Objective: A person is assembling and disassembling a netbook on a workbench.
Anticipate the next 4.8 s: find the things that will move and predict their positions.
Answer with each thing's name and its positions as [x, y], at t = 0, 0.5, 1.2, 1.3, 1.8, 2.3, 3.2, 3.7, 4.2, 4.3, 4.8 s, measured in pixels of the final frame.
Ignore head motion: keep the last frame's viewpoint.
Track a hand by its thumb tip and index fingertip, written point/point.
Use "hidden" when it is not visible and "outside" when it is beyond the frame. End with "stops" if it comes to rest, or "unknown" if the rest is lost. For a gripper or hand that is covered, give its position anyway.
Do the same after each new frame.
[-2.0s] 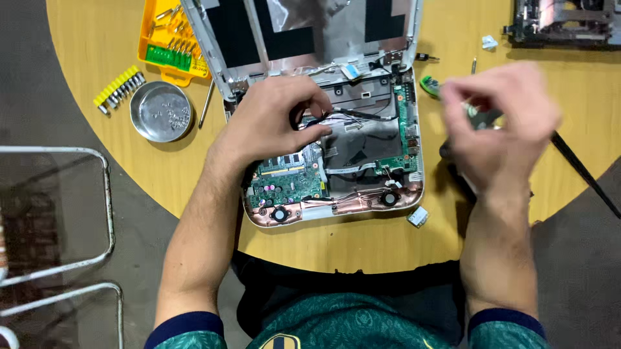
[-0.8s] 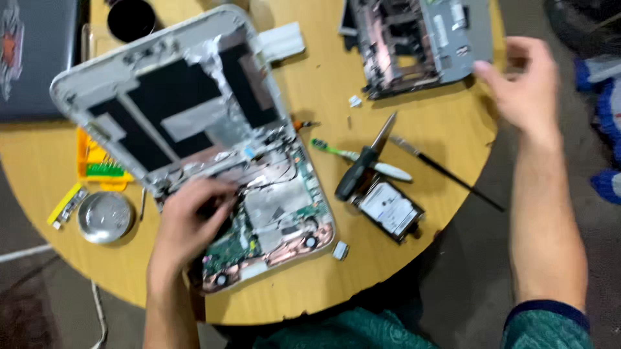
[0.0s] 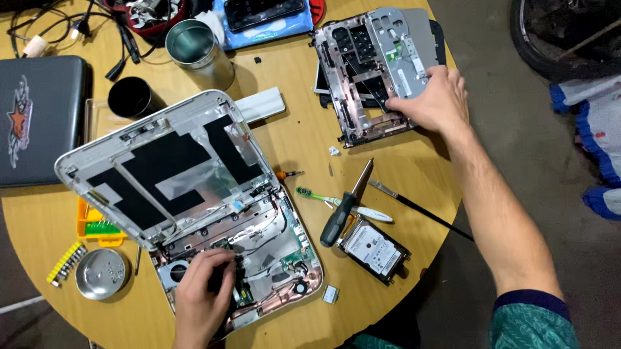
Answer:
black netbook palmrest cover: [376, 75] [410, 59] [273, 309] [274, 300] [278, 312] [403, 229] [337, 326] [298, 323] outside outside outside
left hand: [232, 265]/[234, 258] [213, 304]/[212, 288] outside outside outside [157, 329]/[164, 305] [225, 262]/[231, 252] [214, 273]/[216, 258] [250, 270]/[236, 239] [244, 272]/[240, 255] [243, 318]/[240, 276]
right hand: [390, 102]/[429, 70] [417, 88]/[479, 47] outside outside outside/[274, 346] [378, 285]/[386, 256] outside/[330, 332] outside/[288, 332] outside outside outside

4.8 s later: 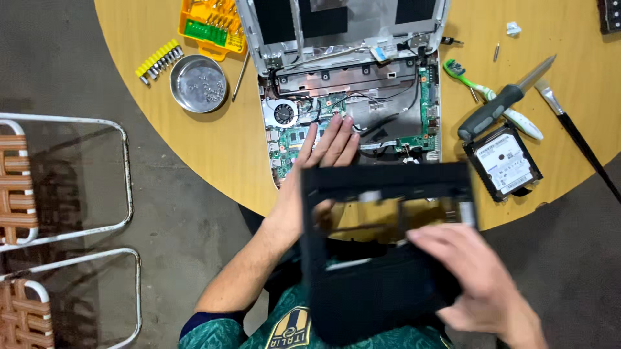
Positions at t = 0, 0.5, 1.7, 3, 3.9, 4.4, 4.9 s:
black netbook palmrest cover: [390, 247] [593, 218] [582, 185] [596, 171] [581, 162] [564, 122] [562, 133]
left hand: [348, 181]/[362, 136] [341, 165]/[353, 145] [338, 152]/[338, 118] [345, 127]/[349, 116] [326, 141]/[338, 125] [303, 149]/[301, 119] [316, 129]/[332, 124]
right hand: [427, 295]/[415, 237] [544, 235]/outside [525, 184]/[594, 192] [535, 191]/[595, 189] [506, 206]/[580, 185] [532, 183]/outside [525, 197]/outside

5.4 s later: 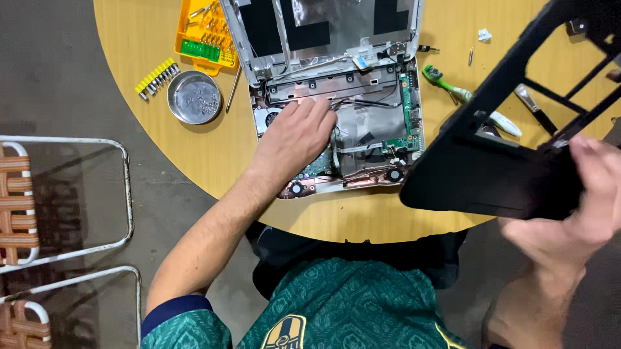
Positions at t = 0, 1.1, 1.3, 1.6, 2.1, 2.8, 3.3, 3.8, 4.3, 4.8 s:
black netbook palmrest cover: [529, 126] [344, 131] [339, 132] [348, 131] [381, 149] [364, 129] [339, 131] [340, 127] [339, 126] [336, 122]
gray-handled screwdriver: [483, 95] [483, 95] [483, 95] [483, 95] [483, 95] [483, 95] [483, 95] [483, 95] [483, 95] [476, 84]
left hand: [314, 119]/[322, 122] [260, 161]/[256, 149] [261, 163]/[258, 155] [257, 158]/[261, 148] [355, 152]/[356, 125] [341, 159]/[356, 125] [265, 174]/[269, 147] [273, 163]/[258, 135] [267, 148]/[256, 124] [268, 145]/[253, 121]
right hand: [515, 173]/[576, 142] [357, 195]/[352, 138] [356, 193]/[350, 138] [366, 195]/[361, 143] [387, 210]/[393, 157] [371, 189]/[379, 134] [356, 193]/[352, 136] [351, 190]/[351, 135] [351, 195]/[364, 135] [365, 180]/[386, 130]

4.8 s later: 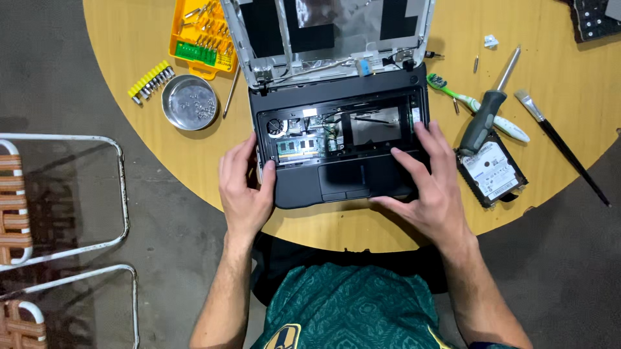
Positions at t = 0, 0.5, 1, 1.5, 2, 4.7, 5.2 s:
open white netbook: [336, 75] [336, 75] [336, 75] [336, 75] [350, 66] [339, 76] [337, 73]
left hand: [269, 162]/[253, 136] [308, 212]/[258, 136] [307, 206]/[259, 137] [308, 204]/[258, 138] [349, 50]/[349, 37] [226, 26]/[219, 49] [236, 19]/[227, 49]
right hand: [371, 198]/[395, 149] [363, 197]/[392, 153] [363, 199]/[395, 164] [360, 198]/[393, 162] [359, 196]/[395, 159] [336, 198]/[338, 147] [330, 205]/[326, 137]

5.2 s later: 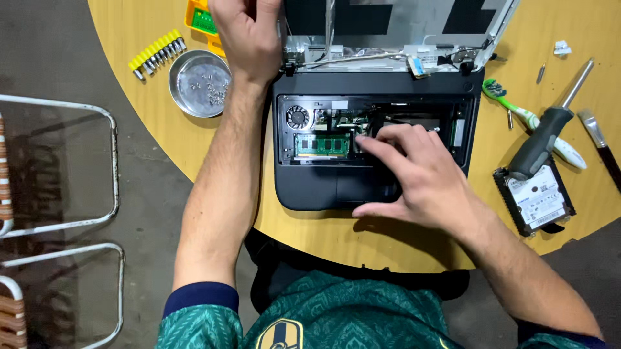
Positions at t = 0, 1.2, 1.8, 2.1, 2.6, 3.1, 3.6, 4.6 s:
left hand: outside/[256, 20] outside/[257, 16] outside/[257, 16] outside/[260, 15] outside/[260, 10] [273, 117]/[262, 86] [274, 137]/[265, 107] [272, 144]/[269, 118]
right hand: [356, 217]/[362, 139] [381, 149]/[376, 144] [386, 147]/[372, 147] [377, 154]/[382, 152] [365, 230]/[369, 144] [361, 213]/[368, 151] [358, 216]/[365, 156] [356, 222]/[365, 165]

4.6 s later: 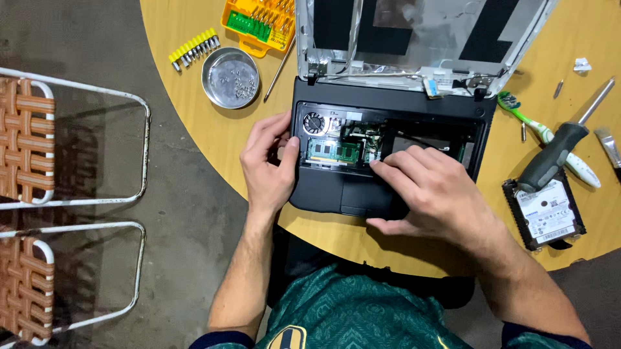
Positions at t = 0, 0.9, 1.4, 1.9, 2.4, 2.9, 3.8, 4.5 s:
black netbook palmrest cover: [387, 152] [388, 161] [389, 160] [387, 159] [390, 160] [389, 159] [388, 175] [387, 179]
left hand: [293, 139]/[292, 115] [300, 79]/[310, 67] [316, 84]/[321, 62] [315, 84]/[314, 63] [319, 85]/[318, 67] [312, 81]/[316, 59] [302, 94]/[310, 88] [335, 87]/[302, 79]
right hand: [365, 218]/[377, 165] [379, 229]/[381, 172] [376, 227]/[379, 174] [374, 228]/[377, 173] [378, 230]/[378, 173] [376, 229]/[378, 172] [373, 241]/[374, 183] [373, 247]/[377, 188]

